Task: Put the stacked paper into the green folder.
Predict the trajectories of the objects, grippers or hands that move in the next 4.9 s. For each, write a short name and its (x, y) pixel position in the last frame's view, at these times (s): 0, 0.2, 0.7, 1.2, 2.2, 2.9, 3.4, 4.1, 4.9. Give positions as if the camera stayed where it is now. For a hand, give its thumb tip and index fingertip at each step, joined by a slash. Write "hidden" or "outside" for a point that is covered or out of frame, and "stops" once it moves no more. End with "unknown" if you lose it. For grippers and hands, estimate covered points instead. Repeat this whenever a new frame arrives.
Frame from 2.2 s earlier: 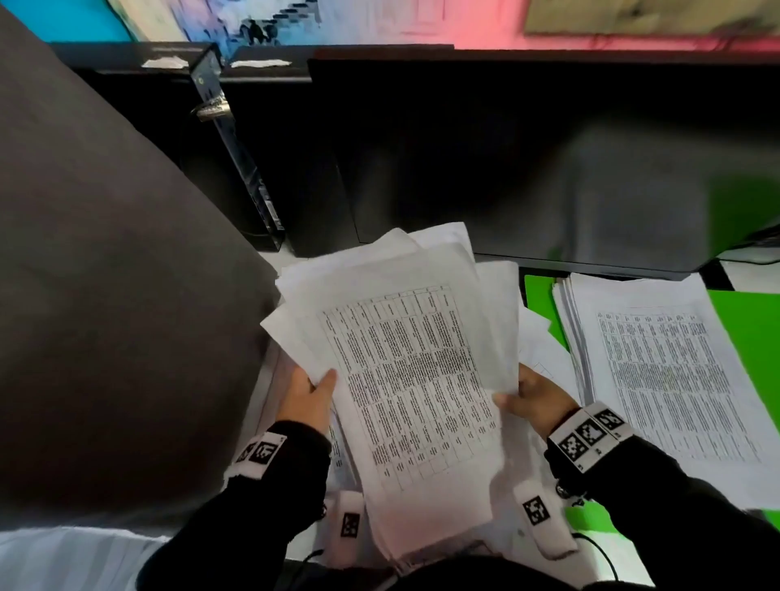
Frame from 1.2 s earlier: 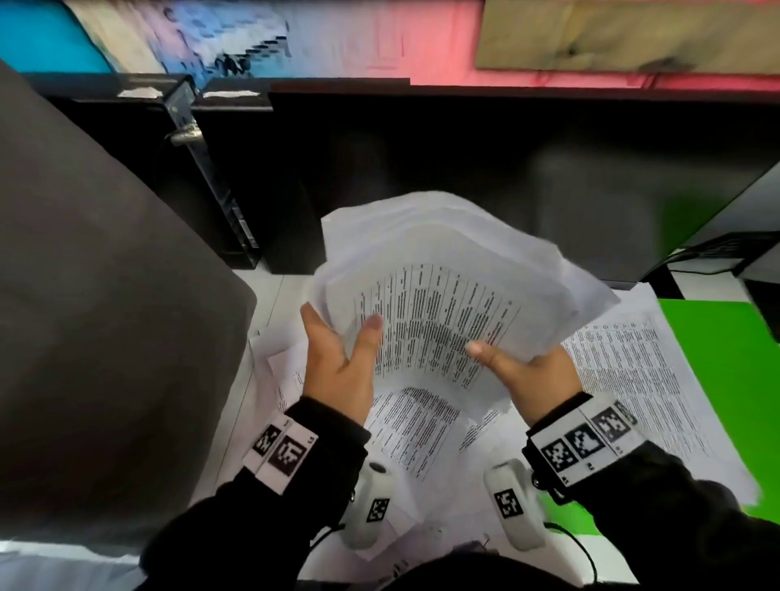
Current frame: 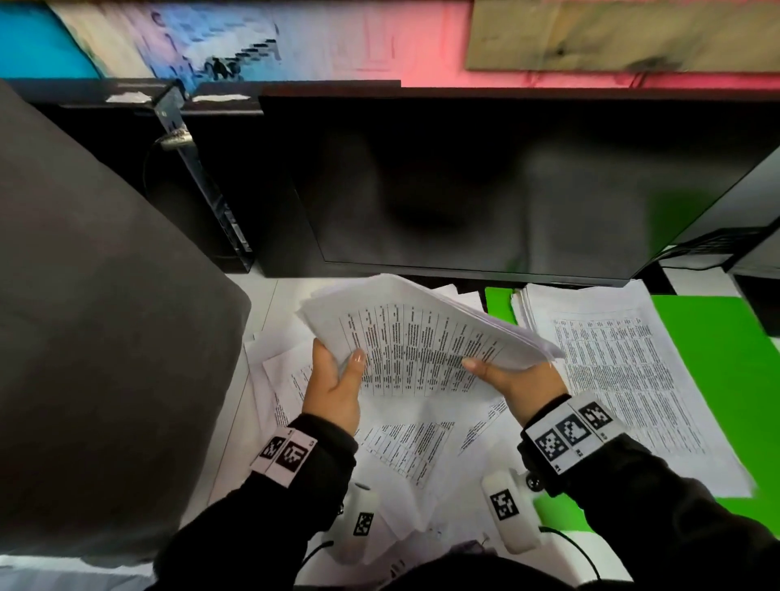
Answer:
bundle of printed sheets: (420, 347) (437, 328) (446, 342) (421, 336) hidden (621, 373) stops
bundle of printed sheets: (412, 448) (412, 448) (412, 448) (412, 448) (412, 448) (412, 448) (412, 448) (419, 394) (388, 411)
left hand: (361, 349)/(349, 316) (356, 337)/(357, 320) (373, 359)/(367, 361) (375, 340)/(363, 327) unknown
right hand: (462, 359)/(476, 338) (475, 344)/(486, 325) (451, 382)/(459, 360) (484, 376)/(482, 346) unknown

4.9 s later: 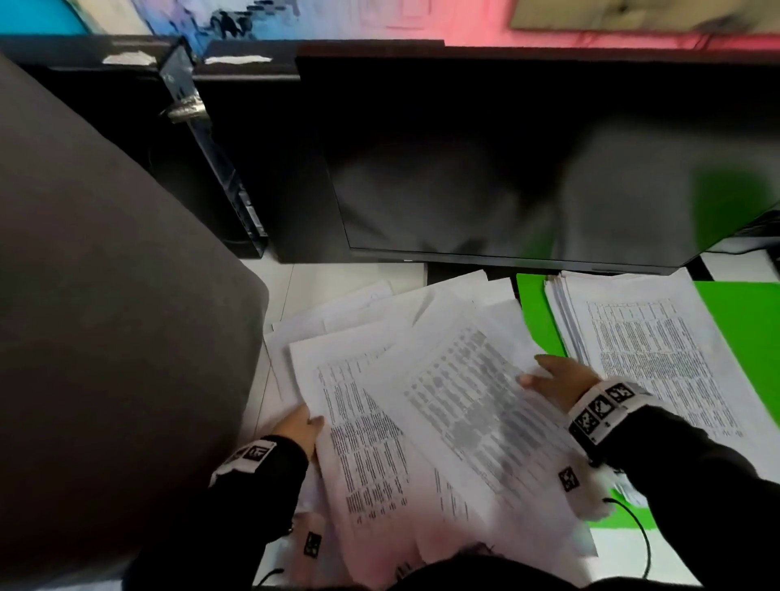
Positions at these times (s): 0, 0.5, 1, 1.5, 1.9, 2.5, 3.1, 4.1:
bundle of printed sheets: (445, 420) (431, 411) (430, 403) (435, 406) (451, 381) (503, 296) (501, 330) (498, 317)
left hand: (322, 419)/(318, 420) (328, 410)/(328, 410) (353, 387)/(328, 389) (364, 413)/(356, 400) (387, 375)/(369, 350) (414, 311)/(402, 270) (436, 315)/(409, 280) (417, 340)/(416, 321)
right hand: (515, 377)/(536, 358) (486, 393)/(504, 382) (492, 375)/(513, 366) (496, 402)/(504, 388) (522, 388)/(526, 376) (550, 351)/(564, 330) (530, 358)/(549, 338) (544, 342)/(550, 343)

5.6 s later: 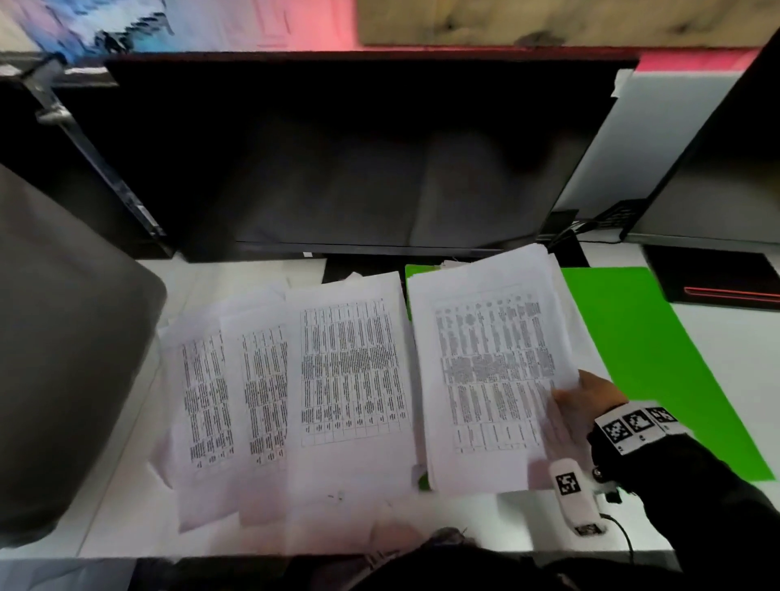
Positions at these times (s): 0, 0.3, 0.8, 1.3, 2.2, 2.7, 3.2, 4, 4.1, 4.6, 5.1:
bundle of printed sheets: (341, 372) (341, 372) (341, 372) (341, 372) (301, 398) (280, 407) (289, 422) (247, 396) (243, 395) (256, 386) (277, 401)

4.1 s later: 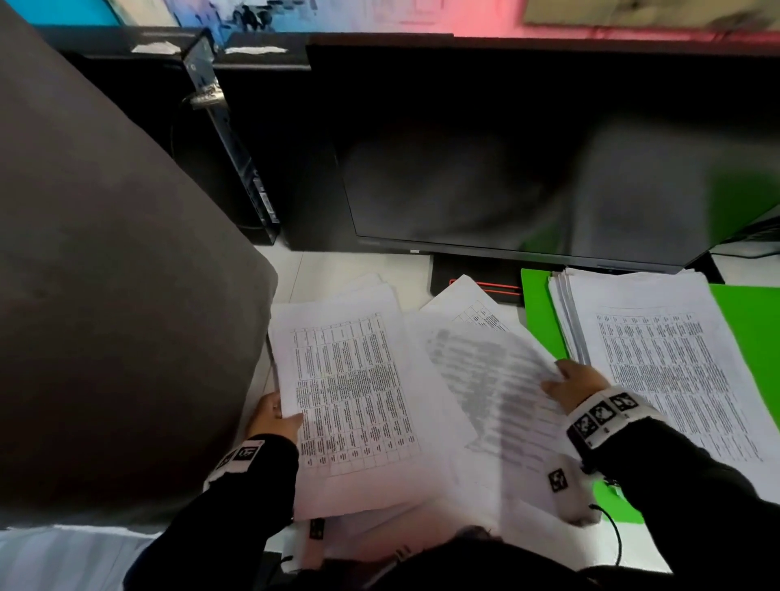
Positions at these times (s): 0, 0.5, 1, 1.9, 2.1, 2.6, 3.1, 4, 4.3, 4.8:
bundle of printed sheets: (356, 392) (374, 387) (390, 403) (381, 403) (368, 394) (392, 405) (413, 404) (435, 335) (492, 272) (480, 295)
left hand: (302, 416)/(287, 396) (328, 405)/(319, 394) (329, 409)/(326, 400) (334, 419)/(326, 409) (322, 415)/(313, 397) (342, 417)/(333, 402) (363, 425)/(337, 405) (392, 355)/(388, 341) (415, 303)/(405, 282) (430, 289)/(406, 267)
right hand: (541, 386)/(545, 378) (512, 376)/(518, 370) (507, 422)/(509, 391) (494, 387)/(503, 361) (515, 356)/(529, 342) (513, 372)/(524, 366) (485, 372)/(505, 381) (516, 364)/(522, 348) (539, 333)/(546, 321) (530, 323)/(541, 312)

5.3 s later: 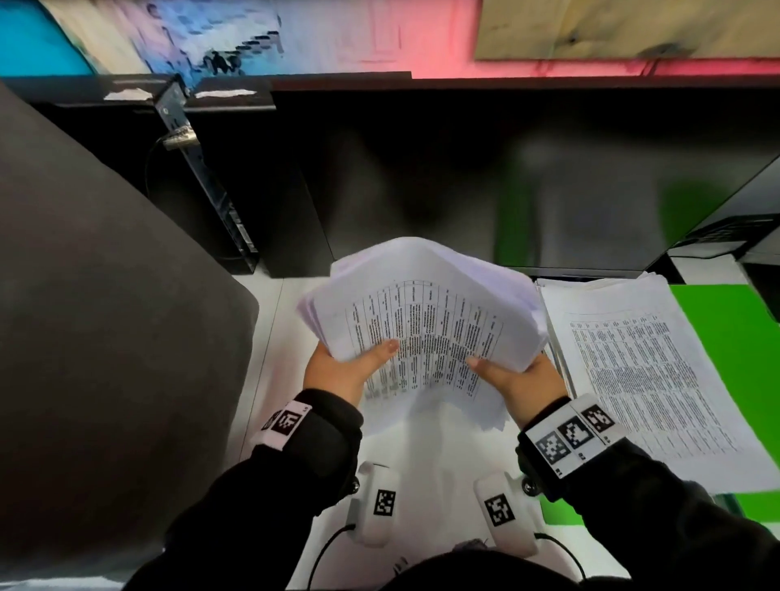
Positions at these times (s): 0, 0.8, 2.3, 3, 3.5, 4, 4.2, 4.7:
thick stack of printed paper: (640, 380) (640, 380) (632, 396) (592, 376) (486, 343) (455, 344) (456, 334) (386, 292)
bundle of printed sheets: (424, 329) (455, 364) hidden hidden hidden hidden hidden hidden
left hand: (398, 341)/(376, 317) (396, 366)/(382, 347) (576, 395)/(554, 380) (520, 371)/(513, 349) (426, 361)/(401, 329) (403, 350)/(356, 347) (398, 344)/(376, 339) (356, 317)/(353, 315)
right hand: (468, 357)/(484, 349) (521, 368)/(530, 351) (690, 388)/(664, 377) (698, 375)/(643, 351) (536, 375)/(544, 334) (483, 354)/(516, 344) (487, 346)/(502, 323) (519, 373)/(501, 342)

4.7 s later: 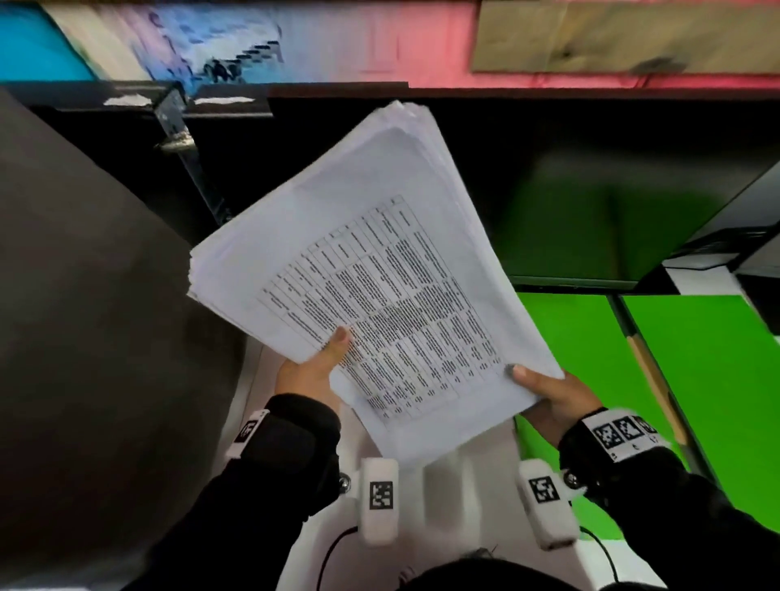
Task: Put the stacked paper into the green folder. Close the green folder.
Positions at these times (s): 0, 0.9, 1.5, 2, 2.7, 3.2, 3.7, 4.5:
green folder: (661, 396) (661, 396) (661, 396) (661, 396) (661, 396) (661, 396) (661, 396) (535, 427)
thick stack of printed paper: (380, 299) (426, 340) (421, 378) (408, 391) (429, 389) (555, 395) (711, 415) (701, 429)
left hand: (350, 323)/(347, 322) (300, 346)/(291, 336) (297, 398)/(301, 378) (316, 378)/(305, 396) (354, 375)/(300, 333) (457, 379)/(467, 365) (522, 415)/(536, 420) (481, 446)/(463, 433)
right hand: (513, 382)/(496, 350) (506, 370)/(516, 349) (517, 402)/(522, 374) (453, 378)/(432, 339) (483, 352)/(490, 350) (602, 369)/(592, 358) (762, 415)/(718, 395) (735, 429)/(730, 416)

